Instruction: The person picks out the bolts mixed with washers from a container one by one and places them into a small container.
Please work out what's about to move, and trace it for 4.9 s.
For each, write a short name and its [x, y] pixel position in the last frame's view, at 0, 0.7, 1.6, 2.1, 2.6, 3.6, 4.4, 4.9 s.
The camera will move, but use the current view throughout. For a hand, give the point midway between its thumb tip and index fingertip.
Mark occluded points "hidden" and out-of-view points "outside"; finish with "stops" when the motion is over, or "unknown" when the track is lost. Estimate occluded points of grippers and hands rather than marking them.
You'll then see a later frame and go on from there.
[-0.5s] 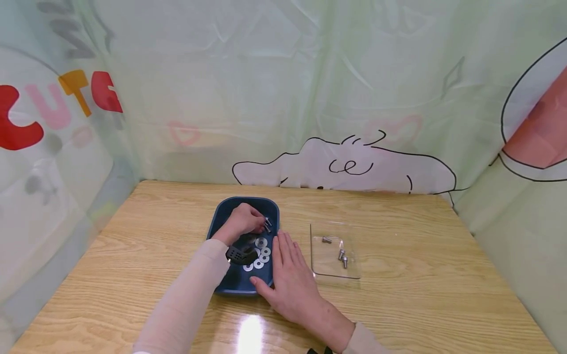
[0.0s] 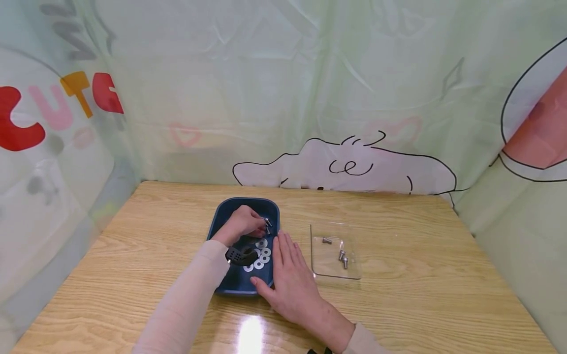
silver bolt: hidden hidden [273, 231] [267, 227] [269, 221] [297, 220] [318, 228] [329, 235]
left hand: [279, 224] [286, 227] [286, 224] [284, 223] [288, 216] [314, 215] [335, 223] [345, 232]

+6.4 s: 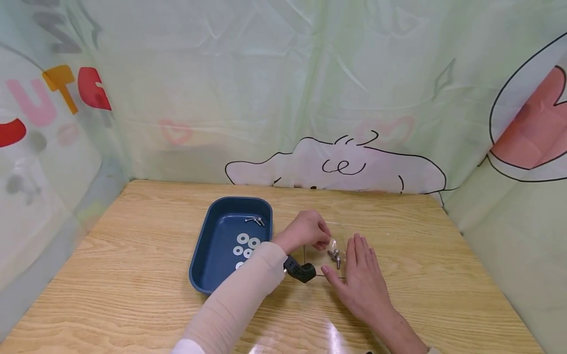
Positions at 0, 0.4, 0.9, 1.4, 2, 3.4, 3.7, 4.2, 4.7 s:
left hand: [343, 238] [339, 232] [321, 222] [301, 216] [282, 211] [262, 210] [266, 213] [271, 221] [278, 226]

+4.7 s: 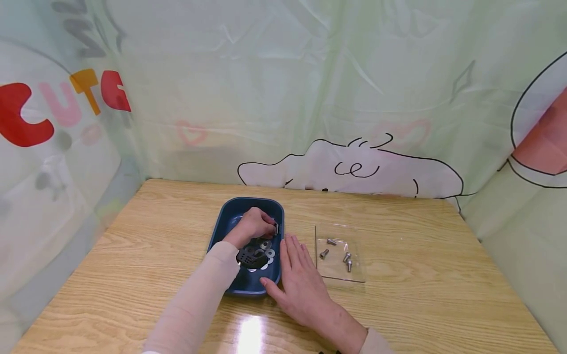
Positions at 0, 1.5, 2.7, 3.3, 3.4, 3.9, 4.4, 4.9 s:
silver bolt: hidden [273, 222] [295, 215] [312, 222] [314, 223] [328, 229] [341, 235] [343, 242]
left hand: [289, 227] [287, 220] [309, 214] [326, 221] [329, 222] [344, 229] [356, 236] [358, 242]
right hand: [285, 258] [285, 258] [310, 247] [333, 246] [337, 247] [356, 249] unknown

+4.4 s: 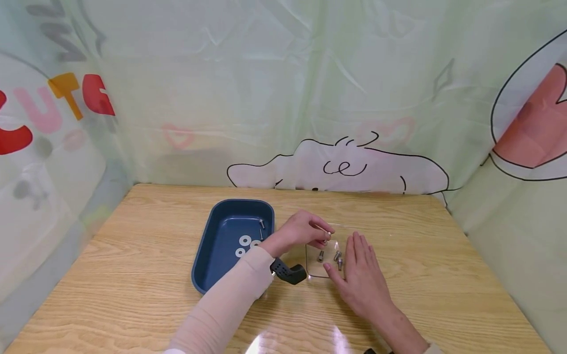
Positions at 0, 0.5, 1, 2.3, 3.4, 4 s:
silver bolt: [330, 234] [332, 241] [334, 246] hidden hidden [324, 246]
left hand: [345, 235] [348, 240] [348, 243] [346, 237] [304, 218] [283, 211]

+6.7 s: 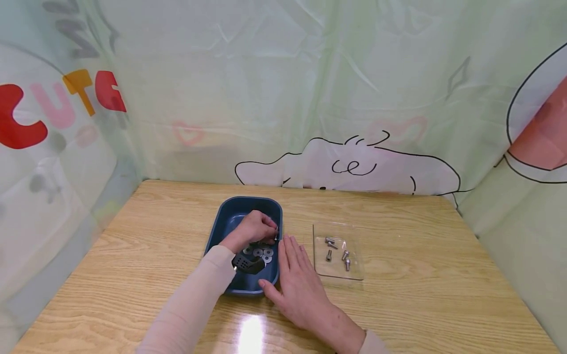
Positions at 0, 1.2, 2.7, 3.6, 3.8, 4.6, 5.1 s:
silver bolt: [276, 236] [279, 222] [317, 231] [335, 243] [338, 246] [345, 255] [346, 264]
left hand: [290, 231] [294, 216] [332, 227] [350, 237] [354, 241] [355, 248] [356, 243]

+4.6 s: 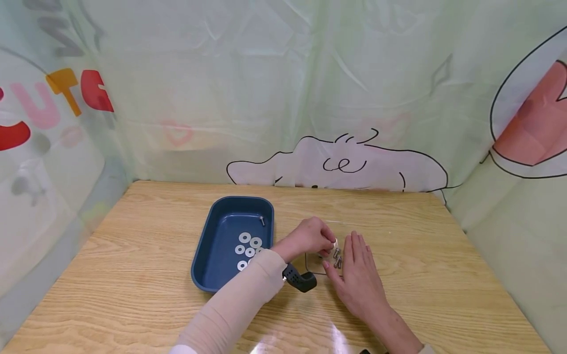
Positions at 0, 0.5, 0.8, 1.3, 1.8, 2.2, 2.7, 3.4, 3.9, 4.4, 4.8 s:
left hand: [346, 245] [347, 240] [341, 231] [323, 220] [304, 213] [289, 210] [278, 210] [272, 212] [277, 218] [280, 222] [281, 221]

